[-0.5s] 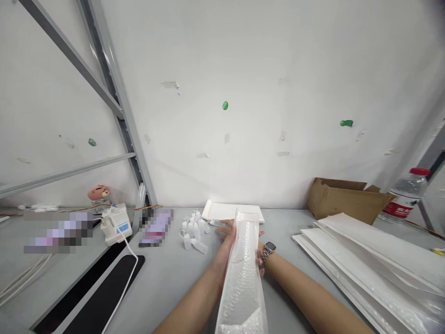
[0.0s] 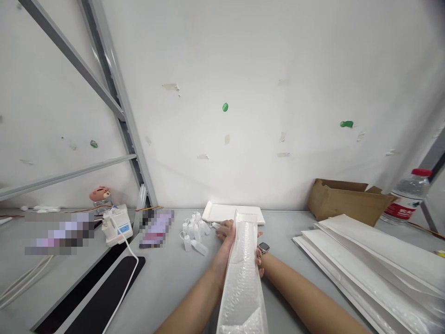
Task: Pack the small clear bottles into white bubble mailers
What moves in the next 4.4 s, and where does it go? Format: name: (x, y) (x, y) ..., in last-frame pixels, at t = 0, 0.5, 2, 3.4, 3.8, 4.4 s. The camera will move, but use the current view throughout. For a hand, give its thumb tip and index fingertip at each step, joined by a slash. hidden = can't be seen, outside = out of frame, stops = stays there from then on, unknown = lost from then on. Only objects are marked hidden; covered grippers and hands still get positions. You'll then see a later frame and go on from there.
small clear bottle: (200, 248) (200, 248) (200, 248) hidden hidden (250, 190)

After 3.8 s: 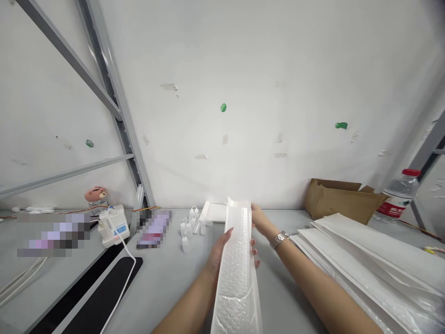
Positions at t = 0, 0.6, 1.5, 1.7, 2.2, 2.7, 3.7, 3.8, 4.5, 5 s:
white bubble mailer: (236, 269) (237, 273) (239, 273) (239, 274) (239, 273) (238, 274) (247, 254) (249, 257) (254, 287) (253, 268)
small clear bottle: hidden (248, 190) (248, 206) hidden hidden hidden hidden hidden hidden hidden
left hand: (232, 228)/(252, 227) (235, 226)/(246, 226) (243, 235)/(260, 239) (243, 233)/(258, 237) (242, 233)/(257, 235) (241, 231)/(254, 233) (248, 238)/(247, 240) (250, 241)/(249, 242) (248, 237)/(248, 241) (234, 224)/(237, 234)

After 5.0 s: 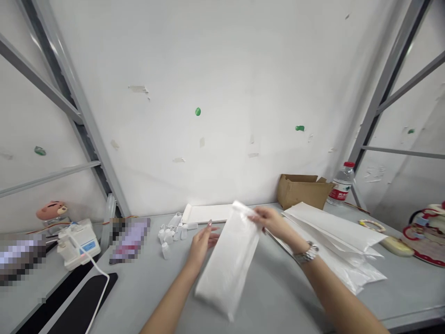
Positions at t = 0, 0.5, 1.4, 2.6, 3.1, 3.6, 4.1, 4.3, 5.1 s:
white bubble mailer: (229, 260) (330, 218) (318, 218) (275, 218) (272, 216) stops
left hand: (213, 223)/(217, 232) (208, 221)/(210, 224) (215, 225)/(216, 229) (219, 228)/(220, 232) (222, 231)/(222, 234) (220, 240)/(223, 228) (221, 236)/(222, 226) (220, 234)/(221, 226) (217, 233)/(218, 229)
right hand: (250, 217)/(254, 222) (357, 222)/(348, 216) (349, 224)/(328, 211) (297, 226)/(284, 218) (298, 228)/(284, 224) (222, 224)/(220, 216) (228, 217)/(227, 216) (229, 216)/(228, 217) (231, 214)/(231, 211)

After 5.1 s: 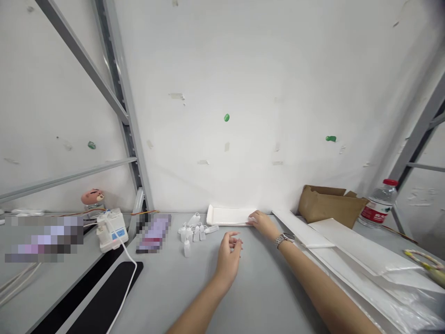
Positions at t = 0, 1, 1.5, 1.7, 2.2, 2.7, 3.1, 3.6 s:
white bubble mailer: (234, 215) (230, 242) (244, 271) (243, 270) (245, 273) stops
small clear bottle: (213, 229) (212, 229) (212, 230) (213, 234) (252, 194) (244, 210) hidden hidden
left hand: (239, 239)/(239, 235) (218, 218)/(216, 213) (243, 244)/(258, 237) (233, 229)/(250, 230) (239, 229)/(247, 228) (240, 232)/(248, 233) (239, 231)/(249, 232) (234, 227)/(244, 230)
right hand: (250, 221)/(250, 218) (249, 244)/(242, 250) (239, 259)/(237, 243) (237, 255)/(234, 240) (259, 190)/(255, 192) (244, 206)/(243, 208) (242, 213)/(237, 214) (234, 213)/(235, 220)

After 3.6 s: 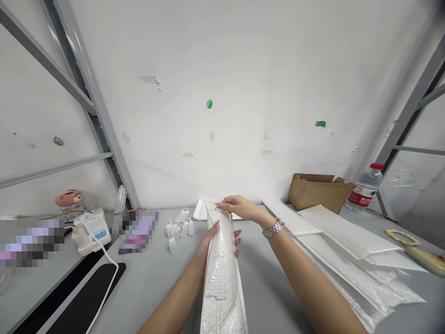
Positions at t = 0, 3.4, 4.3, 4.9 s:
left hand: (219, 221)/(231, 223) (223, 233)/(237, 224) (228, 235)/(239, 233) (228, 235)/(239, 235)

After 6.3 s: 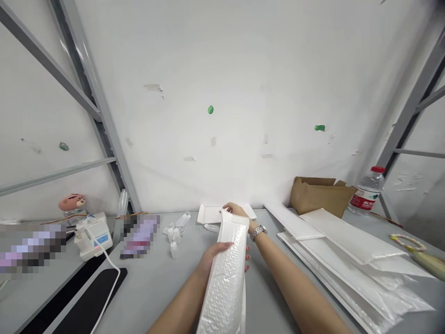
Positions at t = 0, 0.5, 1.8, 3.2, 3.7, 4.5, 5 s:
white bubble mailer: (227, 276) (225, 275) (226, 273) (237, 269) (234, 261) (234, 264) (235, 272)
small clear bottle: (212, 227) hidden (233, 212) hidden hidden hidden hidden
left hand: (231, 242)/(245, 241) (229, 239)/(241, 238) (228, 239)/(241, 239) (242, 247)/(242, 244) (235, 238)/(235, 238) (238, 238)/(239, 240) (236, 234)/(237, 239)
right hand: (223, 209)/(223, 206) (223, 209)/(224, 209) (227, 209)/(227, 213) (224, 215)/(234, 219) (236, 185)/(232, 190) (234, 205)/(231, 207) (229, 217)/(243, 215)

